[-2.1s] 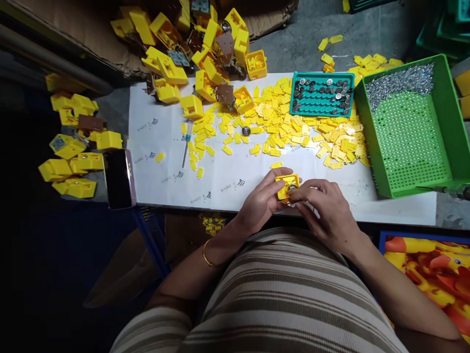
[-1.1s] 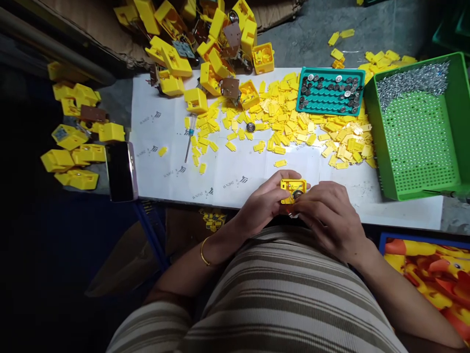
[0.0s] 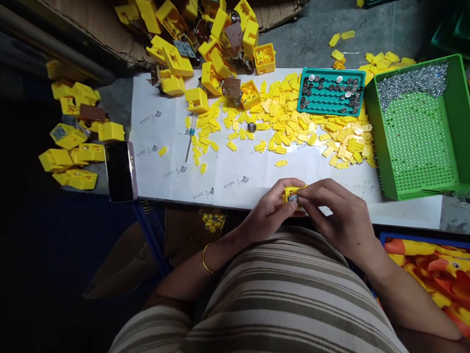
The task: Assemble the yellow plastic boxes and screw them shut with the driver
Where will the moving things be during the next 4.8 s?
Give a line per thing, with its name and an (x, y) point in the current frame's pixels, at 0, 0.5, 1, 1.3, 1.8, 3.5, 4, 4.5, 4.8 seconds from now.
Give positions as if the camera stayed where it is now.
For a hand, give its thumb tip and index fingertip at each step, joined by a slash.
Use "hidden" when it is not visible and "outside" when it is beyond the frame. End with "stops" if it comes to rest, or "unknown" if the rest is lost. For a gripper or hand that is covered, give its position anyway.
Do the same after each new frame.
yellow plastic box: (293, 196) (291, 184) (329, 184) (354, 189) (368, 195) (370, 194) (366, 194) (346, 176) (338, 170)
grey electric screwdriver: (466, 189) (466, 189) outside hidden outside hidden outside outside outside
small circuit board: (294, 198) (292, 184) (329, 184) (354, 189) (368, 195) (370, 194) (366, 198) hidden hidden
left hand: (303, 202)/(305, 188) (297, 183)/(297, 171) (338, 186)/(333, 171) (363, 190)/(359, 181) (378, 196)/(373, 188) (379, 199)/(380, 190) (372, 194)/(376, 184) (353, 188)/(351, 160) (347, 184)/(351, 156)

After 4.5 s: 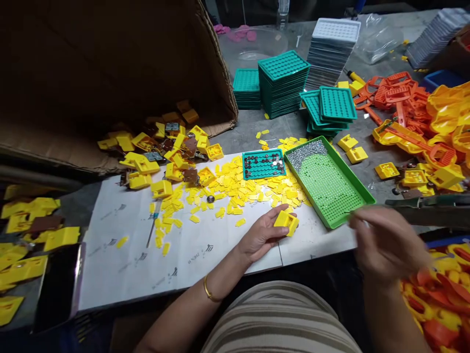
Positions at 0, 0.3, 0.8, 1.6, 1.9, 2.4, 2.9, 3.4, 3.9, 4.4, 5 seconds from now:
yellow plastic box: (286, 223) (276, 221) (271, 220) (254, 203) (240, 196) (241, 197) (239, 194) (241, 193) (238, 193) (244, 197) (246, 202)
left hand: (290, 232)/(288, 208) (282, 232)/(284, 207) (276, 232)/(280, 209) (260, 210)/(258, 191) (245, 196)/(241, 188) (249, 197)/(244, 187) (244, 196)/(242, 186) (243, 193)/(241, 186) (243, 194)/(241, 186) (250, 200)/(250, 189) (246, 198)/(245, 193)
right hand: (325, 205)/(322, 196) (276, 171)/(273, 173) (257, 172)/(257, 174) (251, 176)/(250, 175) (249, 181)/(249, 180) (254, 195)/(255, 197) (248, 190)/(249, 190) (271, 165)/(271, 168) (247, 193)/(247, 195) (248, 201)/(252, 191) (255, 207)/(247, 194)

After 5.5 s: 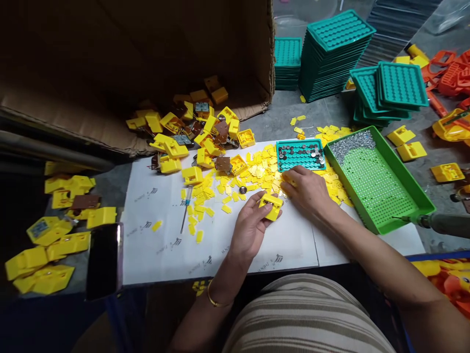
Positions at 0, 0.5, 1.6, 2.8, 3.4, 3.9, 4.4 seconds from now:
yellow plastic box: (271, 206) (271, 213) (300, 214) (328, 224) (354, 236) (353, 233) (351, 232)
grey electric screwdriver: (451, 225) (451, 225) (451, 225) outside outside outside outside
left hand: (273, 204)/(265, 195) (273, 209)/(267, 203) (290, 208)/(296, 200) (336, 219)/(329, 212) (365, 233)/(357, 227) (361, 230)/(355, 225) (357, 228)/(354, 224)
right hand: (286, 181)/(285, 181) (293, 186)/(292, 188) (312, 220)/(309, 209) outside/(453, 198) outside/(437, 181) (452, 192)/(422, 176) outside

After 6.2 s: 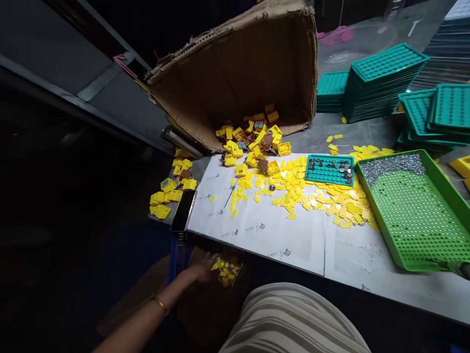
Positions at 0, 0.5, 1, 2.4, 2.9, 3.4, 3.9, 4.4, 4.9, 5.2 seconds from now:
yellow plastic box: (273, 168) (267, 156) (256, 136) (286, 228) (288, 222) (299, 222) (300, 229) (304, 232) (304, 230) (302, 225)
small circuit board: hidden hidden (270, 140) (303, 234) (300, 228) (304, 221) (307, 214) (316, 219) (317, 220) (314, 213)

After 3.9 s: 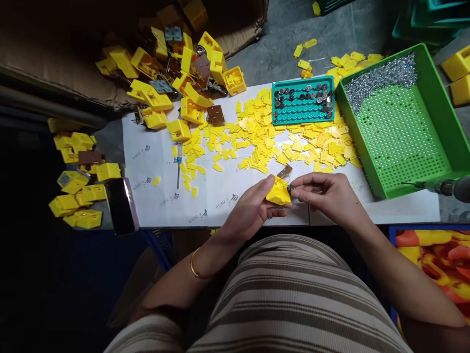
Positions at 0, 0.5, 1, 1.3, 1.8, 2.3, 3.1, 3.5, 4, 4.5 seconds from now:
yellow plastic box: (278, 192) (285, 194) (284, 192) (281, 189) (285, 199) (285, 187) (290, 195) stops
small circuit board: (285, 172) (296, 176) (298, 176) (294, 170) (307, 180) (287, 202) (289, 217) (290, 221) (290, 222) (289, 213)
left hand: (273, 177)/(285, 182) (283, 185)/(290, 178) (288, 205)/(289, 181) (291, 201)/(283, 180) (300, 207)/(292, 191) (286, 195)/(287, 176) (286, 201)/(290, 184) (286, 207)/(292, 184) (288, 203)/(292, 188) (290, 211)/(291, 188)
right hand: (290, 194)/(290, 188) (294, 199)/(290, 199) (294, 200)/(294, 203) (308, 210)/(284, 201) (302, 185)/(299, 180) (296, 207)/(284, 200) (294, 219)/(284, 212) (297, 222)/(283, 216) (296, 224)/(287, 220) (298, 218)/(288, 215)

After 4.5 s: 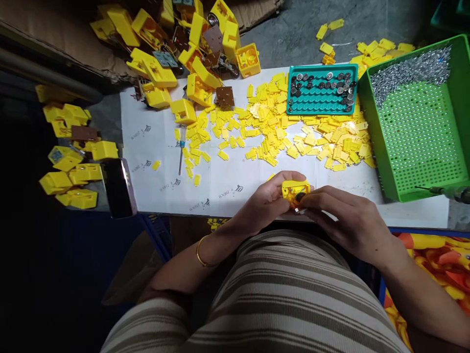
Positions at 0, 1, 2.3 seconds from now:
yellow plastic box: (296, 192) (297, 191) (333, 185)
grey electric screwdriver: (463, 194) (463, 194) outside
small circuit board: (300, 209) (297, 196) (333, 185)
left hand: (302, 206)/(303, 182) (301, 200)/(305, 177) (342, 187)/(338, 171)
right hand: (309, 215)/(298, 210) (310, 194)/(302, 196) outside

